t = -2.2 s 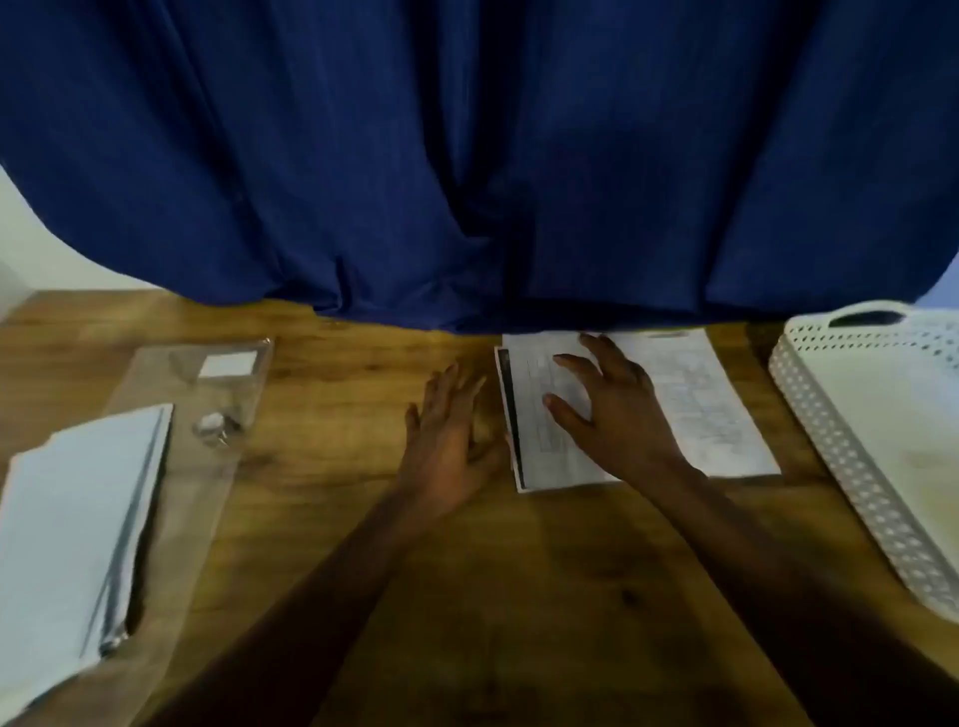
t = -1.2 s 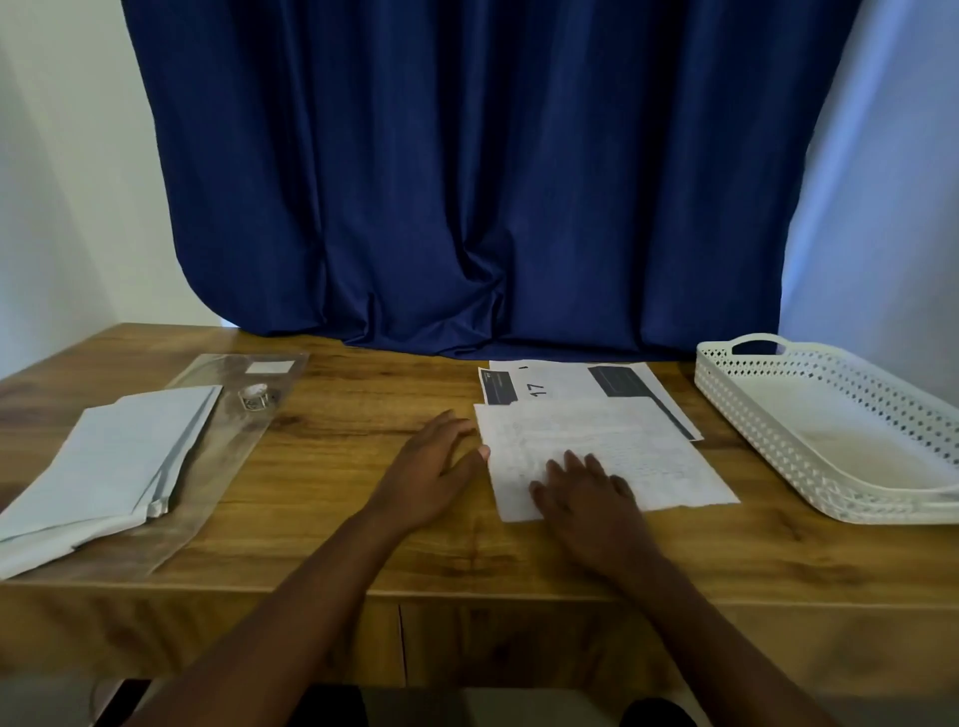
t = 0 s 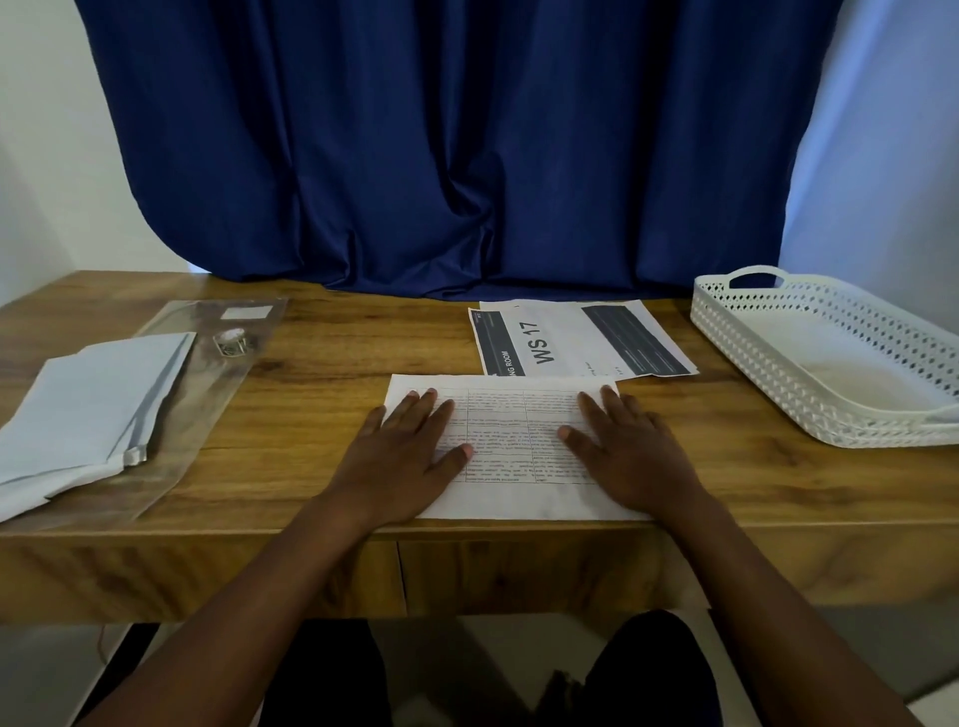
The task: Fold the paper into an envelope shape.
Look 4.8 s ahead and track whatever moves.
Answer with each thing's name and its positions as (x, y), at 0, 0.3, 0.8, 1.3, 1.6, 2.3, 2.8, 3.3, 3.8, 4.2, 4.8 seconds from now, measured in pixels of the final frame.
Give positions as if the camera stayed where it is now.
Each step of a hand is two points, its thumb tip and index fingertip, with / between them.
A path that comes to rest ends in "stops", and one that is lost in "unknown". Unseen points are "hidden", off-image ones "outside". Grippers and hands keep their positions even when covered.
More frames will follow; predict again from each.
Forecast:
white handwritten paper sheet: (517, 445) (534, 443) (523, 440) (544, 458) (560, 455) (574, 432) (495, 419) (454, 452) (475, 459) stops
left hand: (467, 445)/(448, 394) (487, 448)/(477, 388) (490, 447)/(474, 395) (521, 468)/(514, 413) (546, 470)/(542, 414) (549, 472)/(546, 416) (542, 428)/(513, 411) (414, 361)/(472, 375) (451, 401)/(443, 353) (490, 492)/(480, 440) (510, 551)/(504, 468)
right hand: (566, 432)/(585, 390) (496, 421)/(502, 377) (585, 431)/(607, 392) (643, 450)/(670, 421) (735, 485)/(743, 513) (689, 437)/(720, 400) (497, 422)/(510, 374) (463, 462)/(472, 391) (508, 465)/(502, 445) (496, 447)/(494, 420) (525, 446)/(515, 412)

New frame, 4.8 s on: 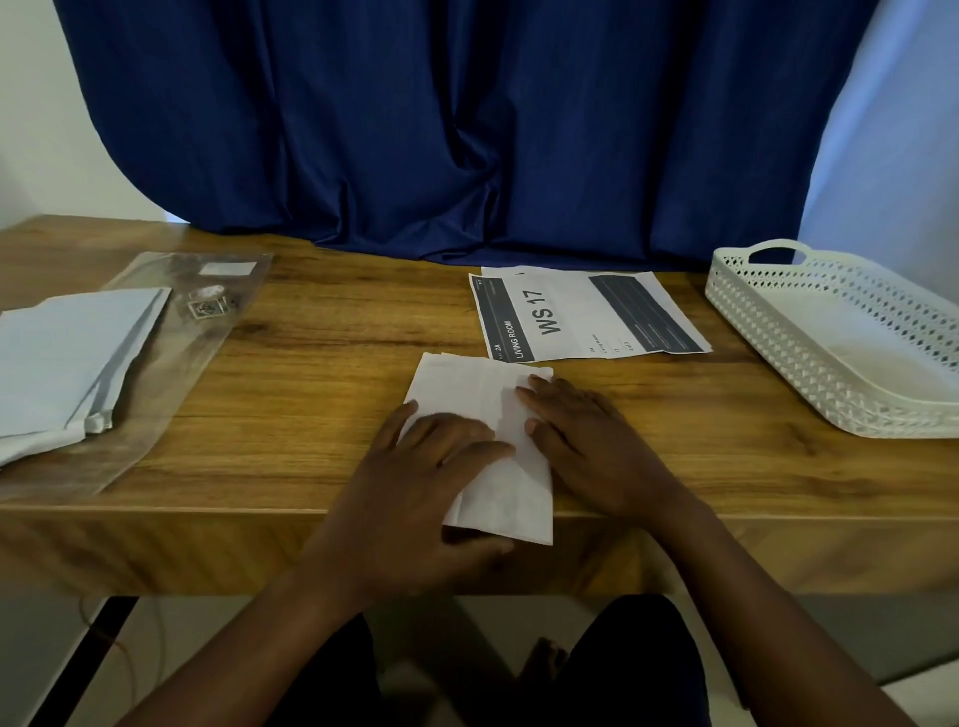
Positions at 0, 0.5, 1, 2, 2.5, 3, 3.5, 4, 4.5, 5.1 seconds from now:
white handwritten paper sheet: (482, 435) (485, 349) (467, 273) (463, 296) (471, 292) (469, 310) (468, 280) (469, 303) (478, 273) (499, 357)
left hand: (513, 538)/(508, 447) (414, 297)/(430, 299) (405, 261)/(402, 256) (451, 276)/(441, 265) (444, 268)/(454, 268) (461, 279)/(470, 276) (456, 234)/(479, 250) (462, 295)/(475, 277) (427, 280)/(423, 268) (455, 294)/(445, 287)
right hand: (530, 424)/(519, 386) (570, 302)/(569, 291) (536, 241)/(533, 263) (485, 265)/(483, 285) (495, 272)/(487, 268) (475, 282)/(465, 277) (470, 276)/(475, 264) (510, 238)/(524, 238) (534, 262)/(534, 257) (479, 325)/(479, 331)

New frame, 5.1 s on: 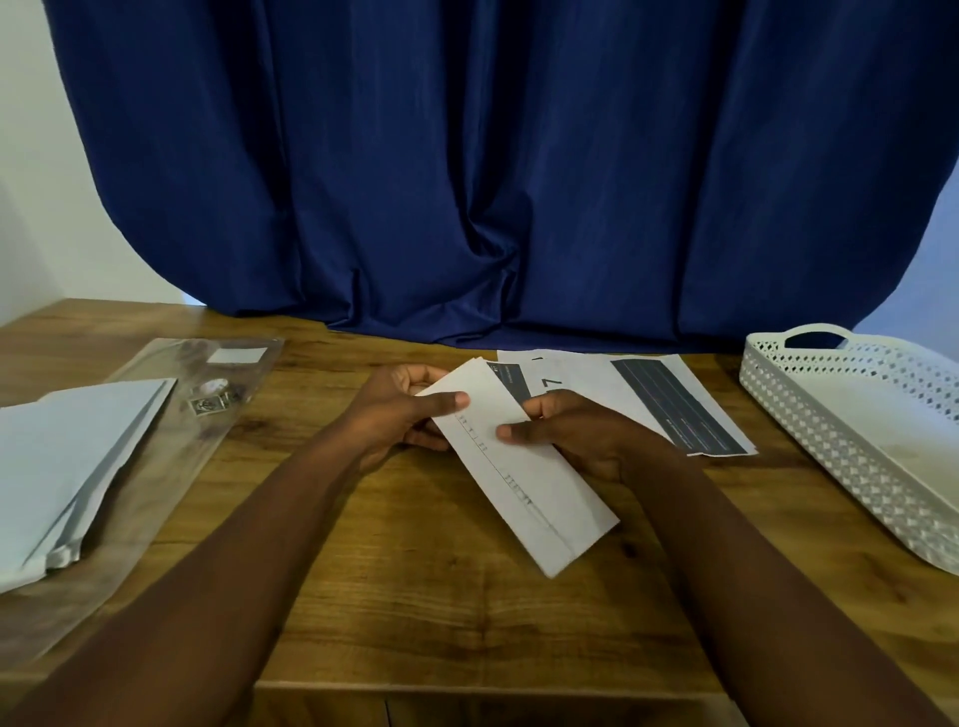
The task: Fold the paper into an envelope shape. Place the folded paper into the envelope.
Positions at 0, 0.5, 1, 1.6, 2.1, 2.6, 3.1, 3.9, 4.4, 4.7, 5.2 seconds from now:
white handwritten paper sheet: (517, 465) (521, 424) (491, 441) (489, 444) (506, 443) (549, 432) (547, 436) (497, 343) (531, 327) (551, 376) (508, 382)
white envelope: (63, 462) (63, 462) (21, 493) outside (336, 248) (474, 273) (483, 286) (442, 353) (462, 359) (364, 327) (345, 317)
left hand: (469, 397)/(458, 386) (397, 359)/(408, 349) (126, 451)/(65, 440) outside (287, 290)/(296, 274) (457, 325)/(461, 309) (458, 334)/(461, 318) (453, 305)/(497, 332) (466, 311)/(483, 333) (359, 276)/(362, 305) (330, 261)/(340, 296)
right hand: (495, 431)/(495, 432) (513, 390)/(508, 391) (482, 407)/(477, 404) (479, 409)/(473, 404) (495, 399)/(476, 382) (541, 343)/(538, 376) (540, 354)/(530, 353) (502, 400)/(499, 368) (526, 372)/(531, 352) (550, 346)/(544, 317) (502, 383)/(515, 354)

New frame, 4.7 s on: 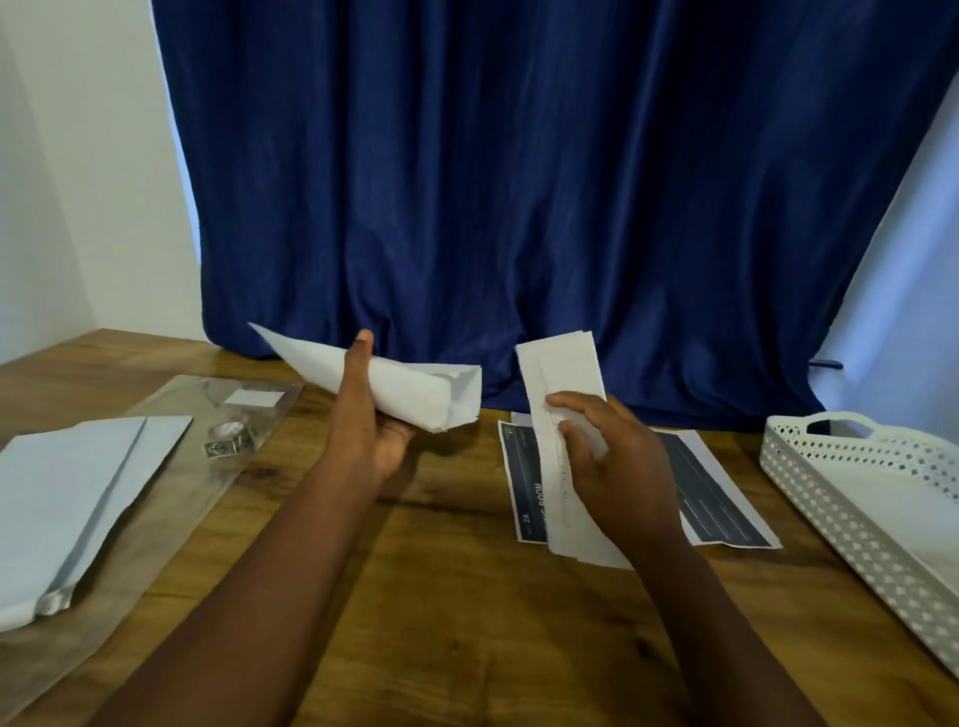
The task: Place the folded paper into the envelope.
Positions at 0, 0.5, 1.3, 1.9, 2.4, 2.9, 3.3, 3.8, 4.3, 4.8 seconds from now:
white handwritten paper sheet: (566, 447) (521, 449) (541, 466) (505, 432) (516, 433) hidden hidden hidden hidden hidden
white envelope: (382, 382) (364, 371) (418, 391) (368, 397) (418, 406) (462, 421) (428, 403) (491, 390) (473, 493) (454, 460)
left hand: (384, 333)/(382, 358) (358, 317)/(362, 348) (462, 362)/(392, 380) (395, 349)/(371, 395) (441, 360)/(424, 395) (488, 377)/(467, 400) (443, 355)/(430, 389) (416, 343)/(406, 373) (521, 449)/(498, 389) (488, 456)/(491, 443)
right hand: (567, 416)/(562, 386) (516, 450)/(530, 420) (516, 459)/(527, 433) (534, 449)/(540, 439) (515, 447)/(528, 431) (529, 467)/(550, 404) (523, 437)/(550, 403) (586, 402)/(590, 398) (560, 439)/(558, 442) (564, 438)/(549, 442)

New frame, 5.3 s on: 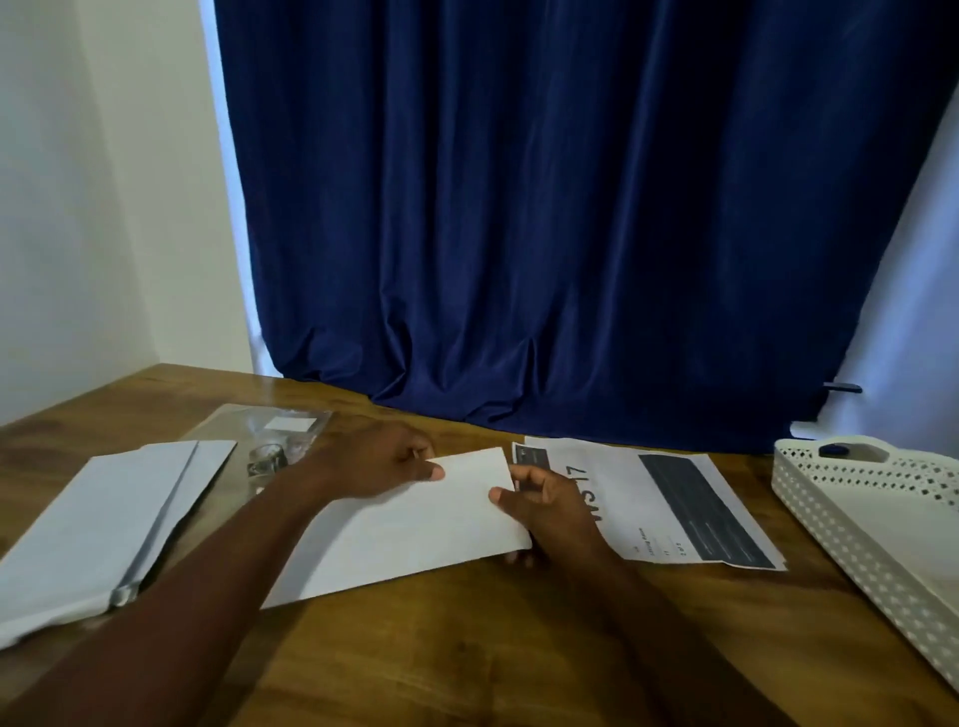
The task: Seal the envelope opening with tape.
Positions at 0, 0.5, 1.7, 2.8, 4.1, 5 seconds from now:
white envelope: (405, 525) (357, 558) (346, 558) stops
small patterned tape roll: (267, 462) (267, 462) (307, 437) (506, 472) (249, 448) (249, 458)
piece of patterned tape: hidden hidden hidden hidden (502, 478) (473, 480)
left hand: (444, 470)/(412, 474) (385, 477)/(380, 456) (312, 451)/(327, 425) (509, 484)/(517, 460) (269, 462)/(256, 437) (453, 534)/(435, 476)
right hand: (490, 486)/(497, 473) (480, 533)/(487, 524) (489, 503)/(483, 509) (523, 473)/(515, 459) (505, 478)/(503, 477) (479, 480)/(475, 477)

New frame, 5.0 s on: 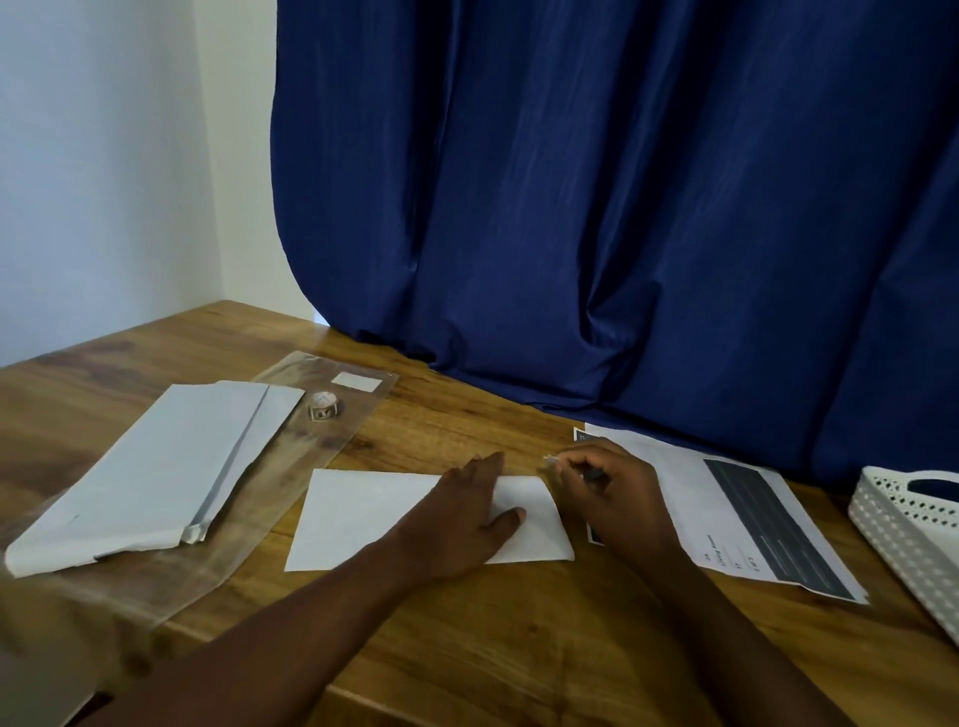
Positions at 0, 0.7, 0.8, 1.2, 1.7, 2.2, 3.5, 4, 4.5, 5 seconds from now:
white envelope: (423, 519) (422, 519) (424, 519) (421, 519) (423, 523) (421, 523) (424, 526) (425, 528) (442, 528) (498, 555)
piece of patterned tape: (550, 462) (511, 483) (510, 485) (509, 490) (516, 496) (517, 496) (522, 502) (522, 502) (522, 502) (576, 562)
left hand: (524, 513)/(506, 451) (505, 514)/(509, 472) (505, 515)/(513, 473) (505, 513)/(510, 474) (512, 519)/(513, 486) (511, 518)/(513, 488) (510, 516)/(499, 455) (492, 509)/(496, 442) (493, 502)/(495, 442) (538, 522)/(560, 481)
right hand: (557, 463)/(551, 459) (520, 494)/(508, 483) (518, 496)/(507, 484) (521, 499)/(509, 487) (524, 523)/(517, 504) (524, 513)/(514, 481) (514, 522)/(524, 465) (504, 527)/(502, 477) (556, 474)/(563, 428) (549, 537)/(536, 516)

